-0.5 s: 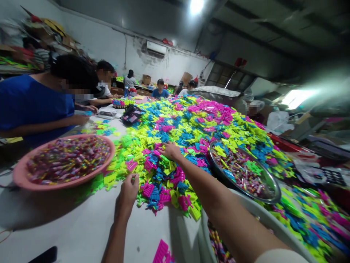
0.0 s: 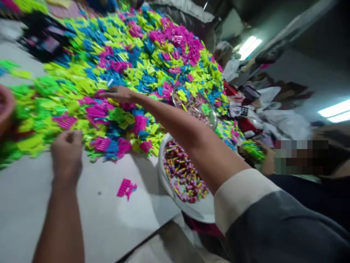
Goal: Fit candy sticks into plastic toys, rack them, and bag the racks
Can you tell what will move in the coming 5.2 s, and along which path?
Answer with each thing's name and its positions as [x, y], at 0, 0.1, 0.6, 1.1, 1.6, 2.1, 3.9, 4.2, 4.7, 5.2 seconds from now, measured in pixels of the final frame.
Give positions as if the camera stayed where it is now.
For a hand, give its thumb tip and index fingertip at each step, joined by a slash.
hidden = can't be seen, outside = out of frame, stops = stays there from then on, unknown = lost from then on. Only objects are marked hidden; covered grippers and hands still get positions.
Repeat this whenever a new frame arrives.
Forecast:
pink plastic toy: [126, 189] [126, 189] [126, 189] [126, 189] [126, 189] [126, 189] [114, 216] [138, 216] [177, 147] [171, 144]
left hand: [80, 133]/[81, 135] [80, 134]/[80, 135] [110, 131]/[110, 132] [172, 168]/[170, 153] [170, 171]/[163, 151] [169, 169]/[164, 151] [126, 193]/[116, 185] [148, 209]/[133, 187] [185, 139]/[175, 126] [179, 146]/[172, 143]
right hand: [104, 97]/[115, 97] [116, 96]/[124, 97] [182, 149]/[182, 142] [174, 183]/[175, 174] [168, 158]/[167, 155] [174, 182]/[168, 175] [199, 189]/[195, 182] [191, 190]/[186, 187] [182, 161]/[176, 168] [185, 153]/[174, 158]

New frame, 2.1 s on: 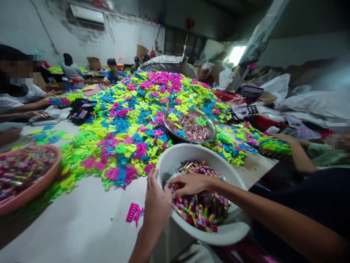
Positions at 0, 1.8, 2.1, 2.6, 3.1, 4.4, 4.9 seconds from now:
pink plastic toy: [135, 213] [115, 232] [133, 230] [151, 160] [151, 159] [156, 166] [155, 179]
candy stick: hidden hidden hidden hidden [161, 163] hidden [170, 191]
left hand: [165, 185]/[158, 168] [122, 208]/[119, 206] [138, 220]/[131, 205] [152, 152]/[148, 145] [155, 159]/[153, 158] [162, 168]/[163, 170] [160, 184]/[162, 180]
right hand: [171, 198]/[168, 192] [193, 200]/[193, 195] [185, 201]/[182, 200] [152, 169]/[154, 178] [158, 164]/[153, 170] [161, 178]/[159, 180] [164, 188]/[166, 192]

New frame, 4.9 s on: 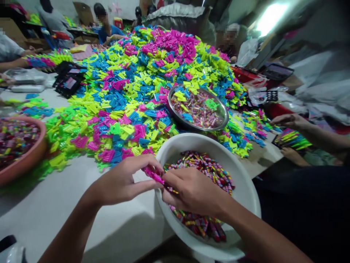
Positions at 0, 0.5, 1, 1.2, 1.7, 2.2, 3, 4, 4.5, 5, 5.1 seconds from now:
pink plastic toy: [154, 175] [156, 182] [156, 165] [153, 160] [164, 178] [164, 166] [169, 167] [131, 194] stops
pink plastic toy: hidden hidden hidden hidden hidden hidden hidden [125, 155] [128, 154] [136, 150] [141, 155]
candy stick: [171, 190] hidden hidden hidden hidden [179, 174] [185, 170] [140, 182] stops
left hand: [160, 182]/[163, 177] [164, 175]/[166, 174] [160, 157]/[158, 164] [145, 150]/[156, 158] [165, 190]/[178, 175] [165, 167]/[164, 165] [172, 172]/[177, 164] [123, 155]/[121, 151] [129, 154]/[130, 152] [142, 150]/[144, 141] [148, 157]/[152, 147]
right hand: [164, 186]/[166, 190] [168, 181]/[167, 181] [163, 171]/[160, 167] [162, 170]/[158, 163] [172, 177]/[173, 189] [183, 180]/[180, 174] [184, 175]/[179, 167] [168, 179]/[163, 173] [173, 200]/[175, 198] [182, 188]/[172, 176] [178, 184]/[171, 169]

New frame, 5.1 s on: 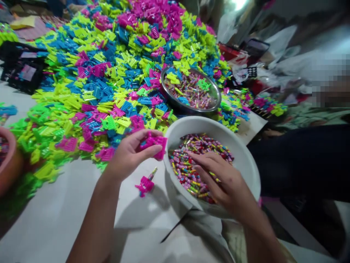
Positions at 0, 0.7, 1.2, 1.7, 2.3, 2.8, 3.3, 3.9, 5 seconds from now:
pink plastic toy: [155, 146] [176, 153] [180, 157] [180, 161] [184, 158] [117, 192] [117, 192] [117, 192] hidden
blue plastic toy: hidden hidden hidden hidden hidden [117, 160] [120, 155] [125, 157] [176, 165]
candy stick: hidden [196, 155] [200, 161] [198, 164] [201, 160] [131, 192] [131, 192] [131, 192] hidden
left hand: [163, 146]/[161, 136] [182, 155]/[183, 148] [194, 162]/[191, 162] [196, 162]/[192, 162] [188, 154]/[194, 156] [118, 155]/[109, 154] [123, 159]/[118, 148] [126, 158]/[125, 155] [186, 164]/[180, 157]
right hand: [198, 167]/[188, 154] [198, 158]/[194, 155] [203, 164]/[196, 160] [201, 165]/[194, 163] [202, 161]/[196, 157] [172, 180]/[162, 171] [185, 172]/[185, 173] [179, 155]/[176, 158] [195, 172]/[187, 167]

